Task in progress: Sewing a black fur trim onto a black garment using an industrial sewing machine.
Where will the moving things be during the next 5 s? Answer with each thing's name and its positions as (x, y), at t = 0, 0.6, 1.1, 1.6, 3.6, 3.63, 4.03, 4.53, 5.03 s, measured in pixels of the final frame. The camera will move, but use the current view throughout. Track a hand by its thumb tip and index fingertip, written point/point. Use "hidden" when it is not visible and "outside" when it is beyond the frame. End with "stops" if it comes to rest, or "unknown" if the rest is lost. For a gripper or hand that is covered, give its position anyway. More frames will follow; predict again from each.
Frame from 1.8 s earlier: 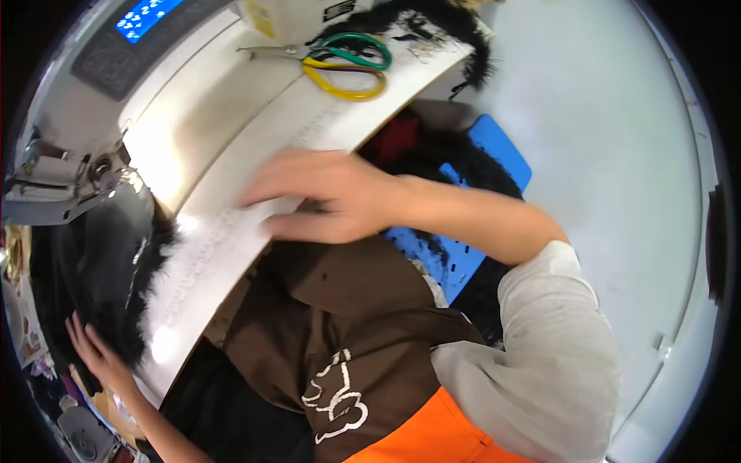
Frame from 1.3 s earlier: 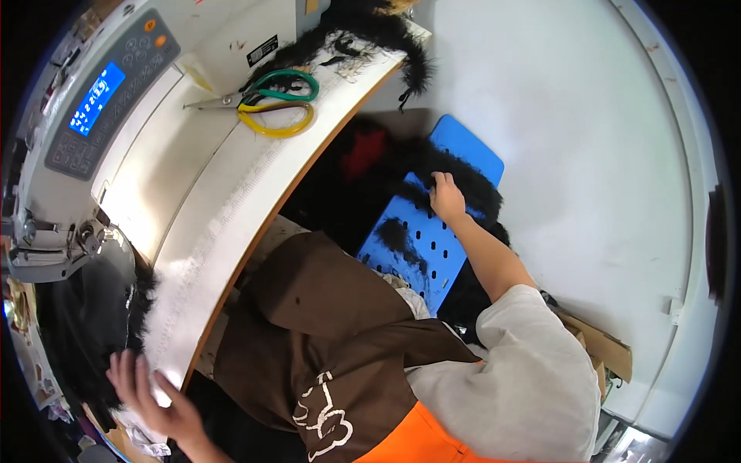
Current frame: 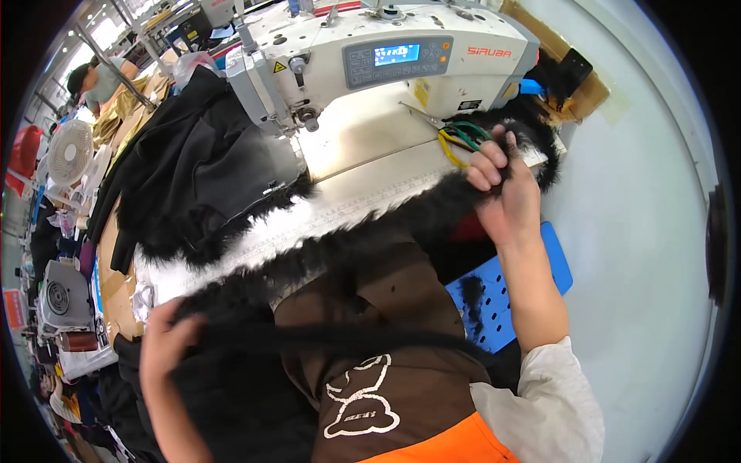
long black fur trim strip: (347, 245) (365, 303) (361, 263) (398, 201) (367, 187) stops
black fur-edged garment: (197, 168) (197, 168) (197, 168) (197, 168) (209, 162) (208, 163) (208, 172) (212, 168) (210, 166)
left hand: (199, 321)/(200, 314) (89, 393)/(78, 373) (370, 254)/(373, 235) (368, 248)/(373, 229) (299, 201)/(299, 179) stops
right hand: (511, 134)/(495, 133) (444, 159)/(424, 167) (337, 298)/(333, 297) (384, 224)/(371, 228) (339, 176)/(328, 165) (338, 175)/(328, 165) (342, 177)/(328, 167) (340, 175)/(329, 163) (339, 176)/(320, 164)

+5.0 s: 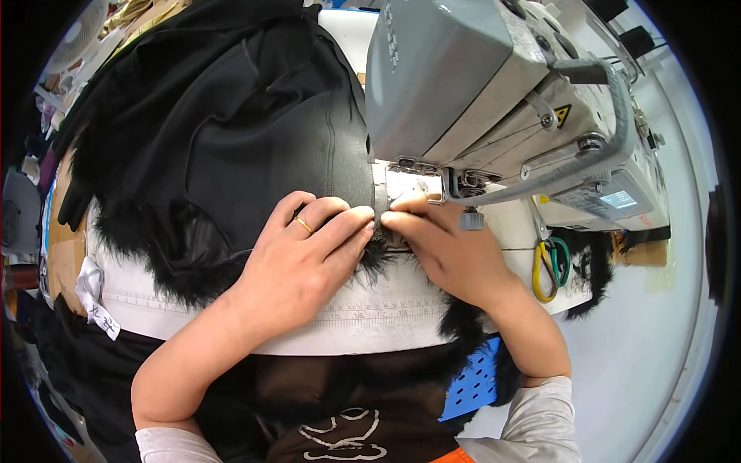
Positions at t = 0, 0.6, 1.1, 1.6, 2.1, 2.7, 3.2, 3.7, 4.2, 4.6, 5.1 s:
long black fur trim strip: (461, 322) (462, 310) (461, 303) (459, 302) (459, 300) (461, 312) (389, 247) (314, 235) (249, 330) (246, 326) (241, 327)
black fur-edged garment: (226, 139) (216, 105) (208, 102) (215, 98) (205, 102) (202, 108) (197, 107) (202, 115) (192, 128) (181, 137) (184, 143)
left hand: (345, 254)/(365, 227) (340, 233)/(364, 204) (333, 226)/(363, 191) (338, 216)/(361, 195) (347, 210)/(361, 192) (348, 221)/(367, 193) (346, 211)/(345, 195) (355, 224)/(338, 205) (331, 229)/(346, 215) (322, 224)/(338, 211) (331, 215)/(332, 207)
right hand: (410, 240)/(396, 214) (414, 230)/(391, 208) (421, 211)/(397, 202) (419, 224)/(421, 224) (419, 224)/(424, 211) (408, 220)/(418, 208) (393, 276)/(402, 266) (255, 280)/(251, 264) (373, 268)/(373, 250) (367, 227)/(368, 209) (354, 225)/(366, 203)

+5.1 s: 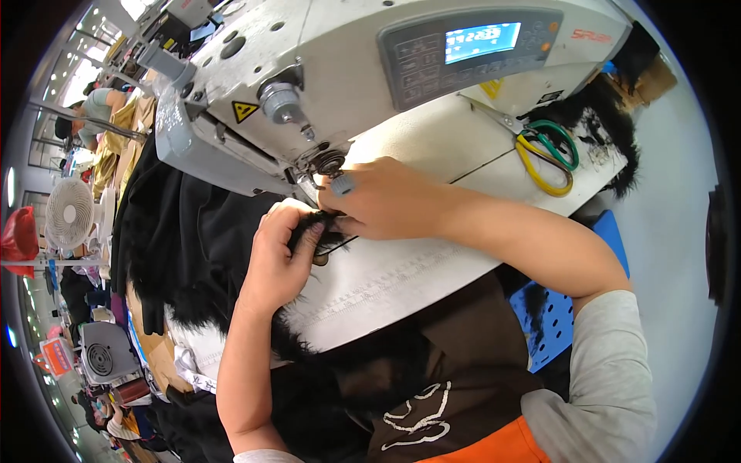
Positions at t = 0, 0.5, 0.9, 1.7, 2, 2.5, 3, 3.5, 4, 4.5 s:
long black fur trim strip: (287, 341) (291, 339) (295, 342) (292, 341) (295, 346) (315, 356) (301, 340) (309, 330) (306, 332) (308, 321)
black fur-edged garment: (191, 243) (192, 245) (193, 248) (189, 247) (184, 228) (195, 222) (187, 217) (190, 215) (196, 214) (189, 214)
left hand: (319, 229)/(314, 223) (315, 224)/(311, 218) (319, 226)/(315, 218) (315, 230)/(313, 220) (319, 228)/(317, 216) (323, 247)/(329, 219) (317, 241)/(321, 221) (321, 233)/(323, 209) (309, 250)/(313, 221) (310, 234)/(319, 206)
right hand: (337, 227)/(335, 205) (339, 217)/(325, 207) (338, 222)/(335, 206) (339, 224)/(334, 206) (347, 218)/(333, 200) (361, 220)/(343, 214) (363, 209)/(347, 205) (365, 205)/(341, 200) (354, 213)/(356, 206) (387, 185)/(382, 180)

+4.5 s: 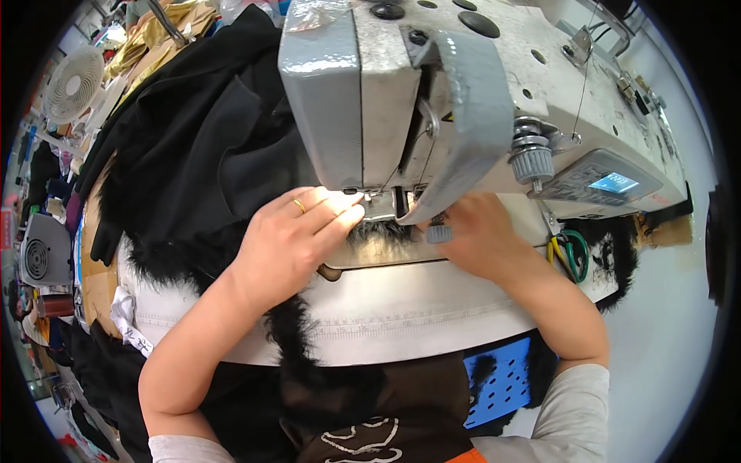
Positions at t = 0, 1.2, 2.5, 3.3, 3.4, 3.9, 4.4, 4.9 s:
black fur-edged garment: (203, 150) (203, 147) (213, 142) (209, 145) (208, 147) (209, 165) (204, 170) (208, 164)
left hand: (327, 237)/(352, 213) (324, 224)/(330, 212) (331, 234)/(344, 218) (333, 230)/(344, 215) (334, 233)/(350, 213) (337, 232)/(355, 208) (348, 221)/(353, 202) (339, 216)/(348, 199)
right hand: (425, 224)/(423, 217) (420, 215)/(421, 205) (470, 223)/(465, 205) (458, 215)/(426, 197) (459, 215)/(423, 201) (458, 220)/(432, 203) (401, 240)/(389, 213) (373, 189)/(385, 176)

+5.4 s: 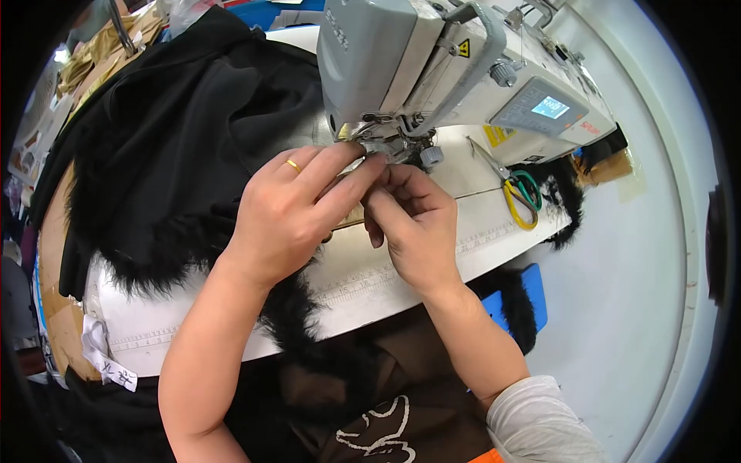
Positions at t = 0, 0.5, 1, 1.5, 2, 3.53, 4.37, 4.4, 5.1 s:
thin piece of black thread: hidden hidden hidden (452, 254) (457, 231) stops
left hand: (343, 193)/(365, 160) (326, 243)/(348, 234) (331, 218)/(352, 199) (359, 204)/(383, 175) (368, 226)/(381, 221) (331, 165)/(325, 164) (336, 175)/(327, 177) stops
right hand: (368, 184)/(367, 182) (369, 185)/(355, 190) (370, 154)/(370, 178) (472, 275)/(484, 290) (521, 205)/(520, 179) (410, 169)/(406, 159) (383, 174)/(380, 152) (385, 174)/(381, 151) (387, 179)/(383, 147)

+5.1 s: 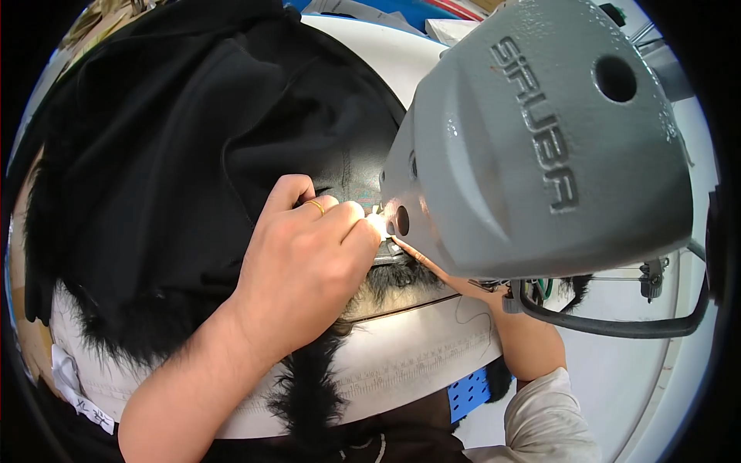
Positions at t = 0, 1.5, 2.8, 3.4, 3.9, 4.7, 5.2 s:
long black fur trim strip: (310, 382) (310, 382) (302, 382) (302, 385) (303, 386) (297, 370) (305, 380)
black fur-edged garment: (191, 168) (191, 168) (168, 148) (161, 171) (165, 181) (166, 159) (161, 167)
left hand: (350, 241)/(347, 249) (345, 242)/(349, 242) (337, 269)/(354, 244) (316, 290)/(356, 263) (313, 293)/(356, 258) (309, 268)/(349, 235) (319, 269)/(333, 247)
right hand: (404, 236)/(409, 199) (384, 234)/(388, 218) (475, 213)/(487, 193) (428, 274)/(426, 254) (429, 260)/(419, 253) (430, 251)/(425, 249) (430, 250)/(433, 248)

